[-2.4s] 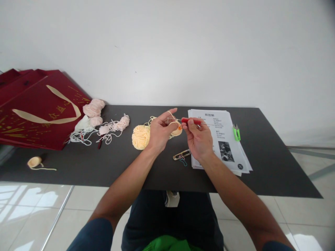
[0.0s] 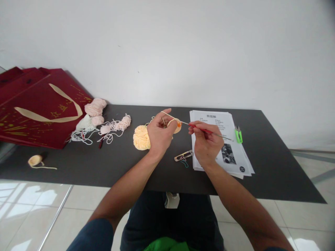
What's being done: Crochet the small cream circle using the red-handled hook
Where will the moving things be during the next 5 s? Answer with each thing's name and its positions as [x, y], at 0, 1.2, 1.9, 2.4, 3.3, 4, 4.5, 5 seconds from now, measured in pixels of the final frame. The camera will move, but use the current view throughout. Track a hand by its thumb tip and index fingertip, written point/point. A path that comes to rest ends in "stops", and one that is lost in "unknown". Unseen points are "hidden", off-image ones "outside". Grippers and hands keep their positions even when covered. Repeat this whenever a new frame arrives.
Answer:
red-handled crochet hook: [202, 130] [204, 126] [205, 124] [195, 121] [196, 123] [202, 122] [202, 124] [193, 122]
small cream crochet circle with orange marker: [176, 126] [175, 129] [173, 130] [176, 127] [177, 126] [173, 128] [167, 131] [177, 127]
left hand: [177, 120]/[172, 110] [178, 122]/[173, 109] [177, 126]/[178, 113] [180, 123]/[178, 114] [180, 120]/[177, 110] [177, 124]/[177, 111] [172, 128]/[179, 120] [181, 123]/[181, 115]
right hand: [194, 126]/[197, 127] [195, 124]/[200, 124] [199, 122]/[204, 123] [192, 120]/[194, 120] [191, 122]/[193, 120] [197, 121]/[202, 121] [197, 123]/[202, 123] [192, 121]/[194, 121]

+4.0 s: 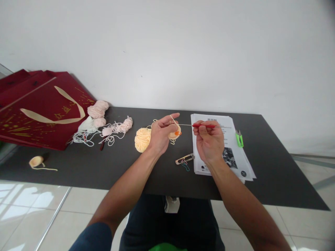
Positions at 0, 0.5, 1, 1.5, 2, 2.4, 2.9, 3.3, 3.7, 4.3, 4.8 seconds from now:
red-handled crochet hook: [204, 125] [204, 128] [195, 126] [199, 126] [206, 129] [202, 135] [194, 138] [203, 130] [207, 128] [204, 126] [200, 126]
left hand: [179, 127]/[179, 115] [174, 131]/[181, 123] [184, 127]/[183, 118] [183, 127]/[179, 113] [180, 125]/[177, 114] [179, 124]/[175, 115] [180, 122]/[176, 112] [182, 127]/[180, 116] [179, 127]/[180, 118] [184, 128]/[184, 122] [182, 126]/[183, 120]
right hand: [199, 125]/[204, 125] [199, 127]/[204, 127] [194, 125]/[196, 125] [196, 125]/[199, 125] [199, 127]/[203, 127] [195, 132]/[196, 132] [188, 135]/[188, 132] [195, 128]/[199, 128] [200, 127]/[205, 127] [201, 123]/[203, 125] [196, 124]/[198, 124]

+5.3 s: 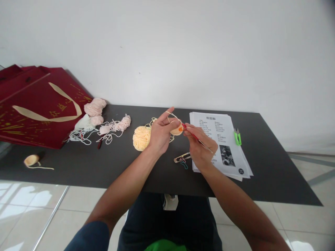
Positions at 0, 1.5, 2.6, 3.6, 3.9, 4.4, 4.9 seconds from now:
red-handled crochet hook: [193, 135] [203, 127] [195, 124] [205, 126] [205, 126] [202, 131] [196, 134]
small cream crochet circle with orange marker: [177, 128] [168, 134] [177, 129] [177, 130] [177, 129] [176, 128] [178, 125]
left hand: [181, 121]/[175, 108] [173, 130]/[182, 117] [182, 126]/[177, 107] [178, 125]/[174, 109] [177, 124]/[173, 109] [177, 124]/[172, 111] [177, 119]/[168, 110]
right hand: [185, 133]/[186, 129] [198, 127]/[202, 126] [193, 123]/[193, 122] [197, 125]/[203, 125] [198, 125]/[203, 125] [194, 128]/[198, 128] [189, 132]/[190, 130]

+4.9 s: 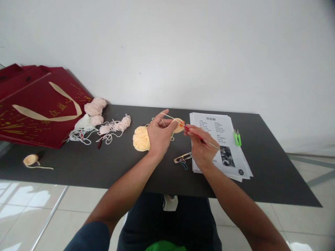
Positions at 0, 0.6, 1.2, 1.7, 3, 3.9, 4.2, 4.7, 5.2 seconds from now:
red-handled crochet hook: [196, 135] [201, 126] [205, 128] [207, 126] [198, 125] [205, 127] [204, 127] [198, 124] [194, 124]
small cream crochet circle with orange marker: [178, 125] [181, 127] [175, 130] [175, 132] [177, 129] [171, 129] [170, 131] [178, 131] [179, 131]
left hand: [178, 120]/[169, 110] [181, 124]/[175, 110] [177, 126]/[176, 112] [178, 127]/[179, 115] [182, 123]/[178, 113] [178, 127]/[179, 114] [175, 130]/[180, 120] [185, 129]/[183, 124] [183, 127]/[180, 114]
right hand: [189, 133]/[190, 131] [195, 126]/[197, 125] [197, 126]/[201, 126] [200, 125]/[205, 125] [193, 126]/[196, 123] [199, 126]/[205, 125] [199, 126]/[204, 126] [196, 124]/[198, 123] [192, 124]/[194, 124]

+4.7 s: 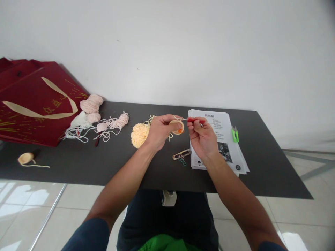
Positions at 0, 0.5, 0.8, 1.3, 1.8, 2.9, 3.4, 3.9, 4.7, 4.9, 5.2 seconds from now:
red-handled crochet hook: [196, 120] [193, 121] [195, 121] [205, 122] [203, 124] [195, 124] [202, 126] [204, 123] [195, 120] [194, 121] [192, 132]
left hand: [184, 125]/[182, 120] [181, 124]/[179, 110] [179, 123]/[178, 110] [177, 121]/[176, 110] [177, 121]/[175, 110] [178, 118]/[175, 108] [177, 122]/[175, 111] [177, 125]/[179, 114] [179, 122]/[179, 115] [181, 121]/[179, 111] [179, 118]/[175, 107]
right hand: [195, 120]/[196, 120] [191, 120]/[192, 120] [192, 120]/[194, 120] [198, 120]/[203, 121] [197, 122]/[202, 122] [190, 124]/[193, 122] [193, 125]/[197, 124] [198, 122]/[203, 122] [192, 119]/[193, 119] [191, 120]/[193, 120] [185, 130]/[186, 126]

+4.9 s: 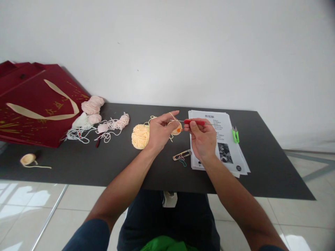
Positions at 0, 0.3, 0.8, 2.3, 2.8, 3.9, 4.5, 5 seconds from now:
red-handled crochet hook: [194, 122] [192, 133] [197, 121] [193, 122] [193, 122] [195, 132] [198, 124] [203, 124]
left hand: [180, 122]/[179, 112] [179, 119]/[175, 109] [180, 122]/[178, 111] [182, 126]/[182, 115] [180, 125]/[179, 113] [176, 119]/[171, 111] [180, 123]/[178, 112] [176, 124]/[178, 114]
right hand: [191, 121]/[192, 120] [185, 130]/[186, 127] [193, 122]/[197, 121] [190, 121]/[192, 121] [191, 121]/[192, 121] [189, 129]/[191, 128] [192, 124]/[196, 123] [196, 124]/[201, 123]

